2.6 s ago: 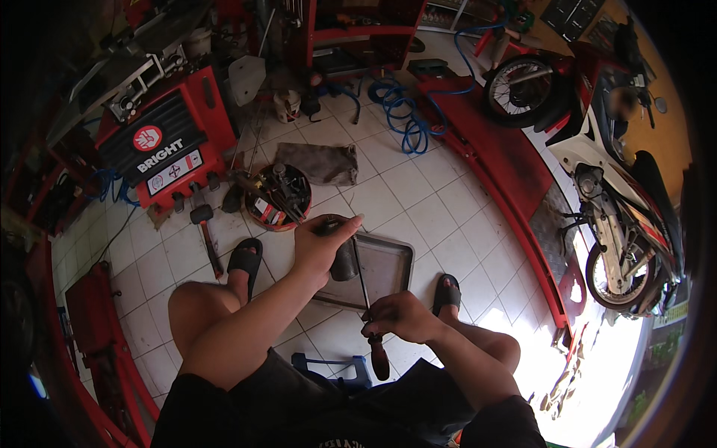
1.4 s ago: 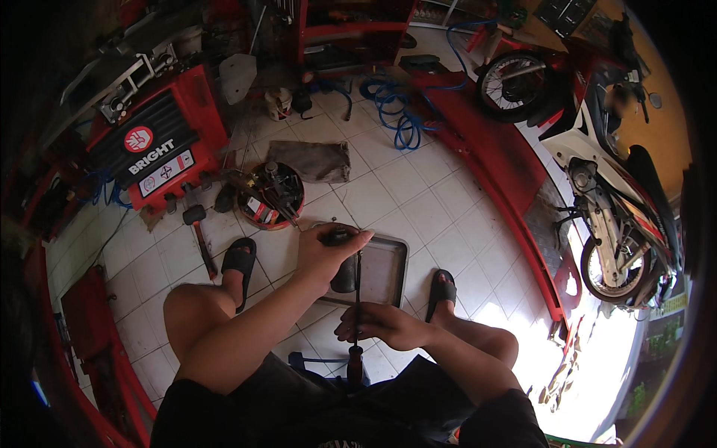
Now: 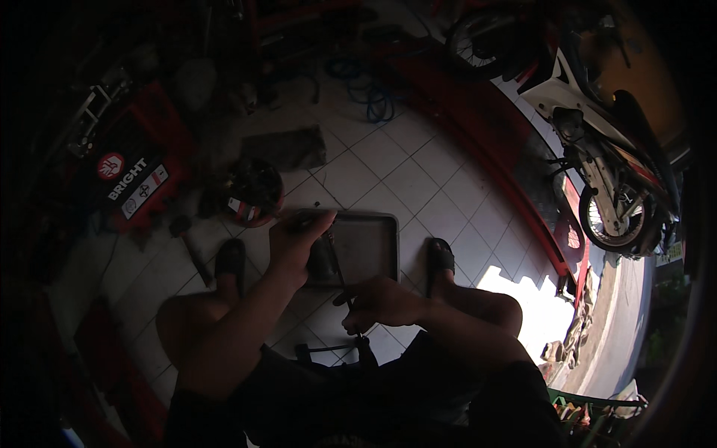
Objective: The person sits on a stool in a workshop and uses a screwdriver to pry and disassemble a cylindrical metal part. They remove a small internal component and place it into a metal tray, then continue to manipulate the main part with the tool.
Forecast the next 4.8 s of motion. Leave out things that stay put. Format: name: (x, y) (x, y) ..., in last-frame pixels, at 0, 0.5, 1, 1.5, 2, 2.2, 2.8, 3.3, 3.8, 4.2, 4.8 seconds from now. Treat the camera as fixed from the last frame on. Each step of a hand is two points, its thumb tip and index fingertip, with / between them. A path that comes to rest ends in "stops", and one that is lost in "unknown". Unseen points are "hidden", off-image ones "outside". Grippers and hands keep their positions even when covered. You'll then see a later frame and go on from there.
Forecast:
long red-handled screwdriver: (350, 305) (347, 303) (352, 297) (361, 299) (356, 301) (361, 297) (377, 275) (408, 262) (378, 265) (394, 265) (384, 253)
dark cylindrical motor housing: (320, 260) (318, 258) (319, 255) (321, 257) (320, 255) (318, 250) (299, 235) (306, 238) (337, 271) (350, 268) (337, 258)
round metal motor end cap: (303, 223) (304, 222) (300, 220) (301, 220) (303, 221) (299, 216) (277, 204) (295, 208) (332, 240) (345, 239) (317, 226)
left hand: (330, 217)/(326, 216) (328, 216)/(322, 216) (327, 211)/(321, 213) (327, 212)/(323, 215) (327, 212)/(322, 214) (324, 205)/(317, 212) (297, 188)/(291, 194) (298, 189)/(297, 195) (358, 251)/(348, 234) (364, 254)/(361, 229) (340, 230)/(333, 213)
right hand: (345, 322)/(342, 309) (346, 321)/(332, 312) (343, 313)/(336, 304) (348, 320)/(352, 300) (352, 315)/(346, 308) (352, 314)/(356, 306) (364, 281)/(363, 276) (376, 265)/(362, 268) (332, 293)/(341, 271) (345, 290)/(352, 279) (343, 282)/(351, 263)

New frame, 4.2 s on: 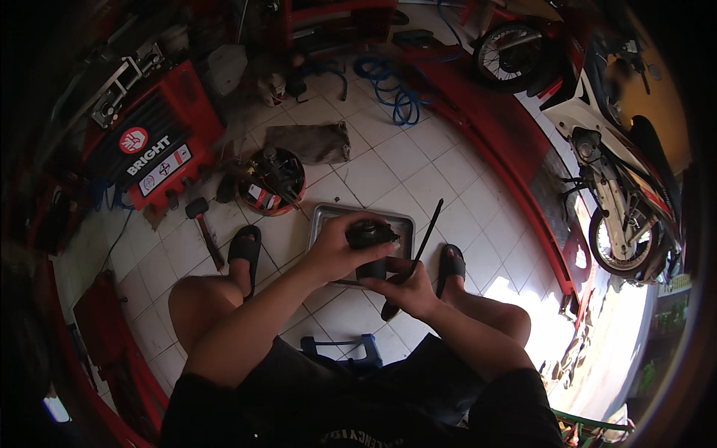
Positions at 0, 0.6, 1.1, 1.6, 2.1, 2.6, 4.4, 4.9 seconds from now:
long red-handled screwdriver: (414, 263) (406, 251) (397, 275) (430, 269) (429, 258) (413, 262) (454, 256) (434, 252)
dark cylindrical motor housing: (372, 263) (361, 252) (358, 283) (382, 260) (378, 247) (366, 256) (304, 229) (307, 214)
round metal motor end cap: (371, 234) (345, 219) (213, 147) (311, 193) (352, 238) (357, 236) (293, 201) (289, 180)
small motor armature: hidden hidden (341, 261) (375, 232) (376, 218) (362, 220) (423, 261) (409, 259)
left hand: (389, 250)/(387, 226) (368, 224)/(361, 207) (212, 130)/(217, 127) (305, 173)/(313, 179) (344, 212)/(363, 215) (384, 249)/(366, 215) (303, 214)/(279, 192) (308, 197)/(281, 173)
right hand: (366, 284)/(371, 275) (365, 275)/(371, 259) (362, 307)/(365, 285) (383, 284)/(388, 278) (382, 266)/(383, 266) (363, 281)/(376, 266) (439, 247)/(436, 257) (420, 254)/(421, 259)

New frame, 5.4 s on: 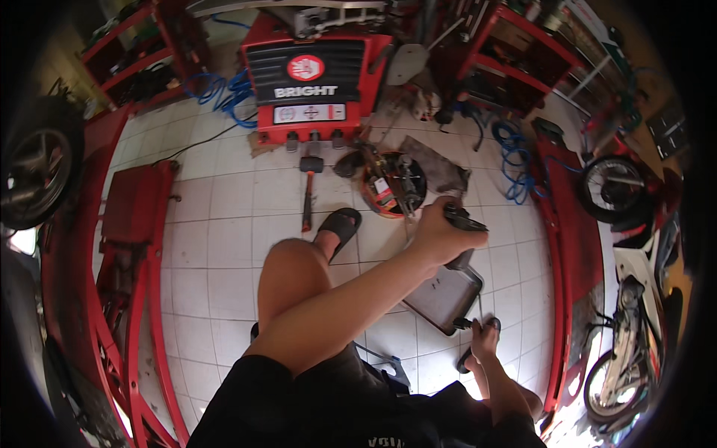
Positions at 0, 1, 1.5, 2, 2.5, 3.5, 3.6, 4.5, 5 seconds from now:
long red-handled screwdriver: (481, 328) (441, 294) (430, 292) (425, 297) (479, 269) (518, 301) (524, 307) (469, 302) (464, 295)
dark cylindrical motor housing: (459, 253) (477, 249) (463, 241) (457, 244) (477, 243) (503, 260) (511, 268) (453, 302) (448, 295)
round metal motor end cap: (464, 220) (476, 213) (457, 211) (455, 212) (468, 222) (481, 243) (479, 248) (477, 218) (477, 212)
small motor armature: (463, 324) (438, 290) (428, 277) (421, 277) hidden hidden hidden (427, 275) (427, 275)
left hand: (484, 239)/(466, 210) (500, 226)/(479, 201) (476, 220)/(463, 202) (475, 225)/(462, 206) (482, 251)/(475, 208) (491, 244)/(484, 224) (495, 259)/(487, 234) (489, 218)/(481, 213) (492, 215)/(480, 206)
right hand: (477, 323)/(478, 334) (442, 285)/(431, 292) (432, 280)/(423, 280) (423, 286)/(416, 288) (461, 269)/(454, 256) (500, 273)/(496, 267) (510, 282)/(506, 275) (456, 300)/(463, 309) (450, 294)/(459, 304)

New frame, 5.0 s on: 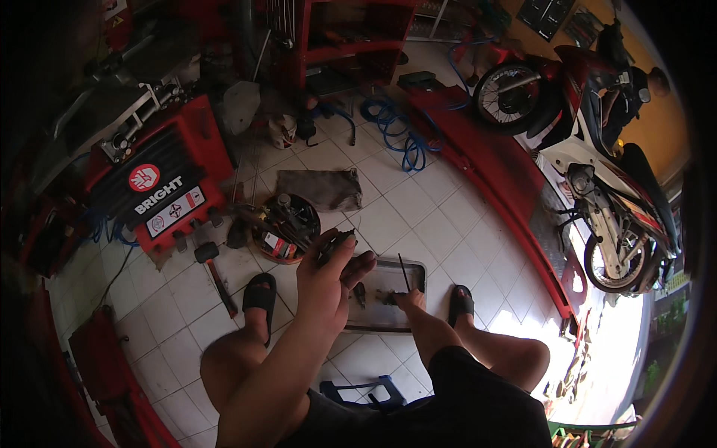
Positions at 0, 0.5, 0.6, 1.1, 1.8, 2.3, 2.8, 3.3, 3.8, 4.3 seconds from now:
long red-handled screwdriver: (409, 289) (423, 271) (415, 239) (61, 86) (61, 115) (465, 189) (439, 259) (428, 269) (400, 299) (402, 298)
round metal motor end cap: (337, 246) (336, 248) (338, 251) (375, 269) (351, 256) (345, 242) (361, 242) (336, 224) (329, 223) (341, 221)
left hand: (351, 244)/(341, 234) (353, 242)/(344, 236) (364, 243)/(354, 238) (390, 266)/(377, 254) (362, 252)/(355, 240) (359, 231)/(354, 227) (359, 226)/(359, 231) (325, 208)/(338, 212) (305, 207)/(345, 205) (315, 205)/(360, 203)
right hand: (394, 296)/(409, 298) (405, 268)/(416, 271) (402, 233)/(411, 237) (43, 103)/(60, 125) (38, 111)/(58, 130) (442, 189)/(436, 197) (436, 275)/(424, 272) (435, 304)/(426, 289) (425, 336)/(418, 314) (429, 338)/(422, 316)

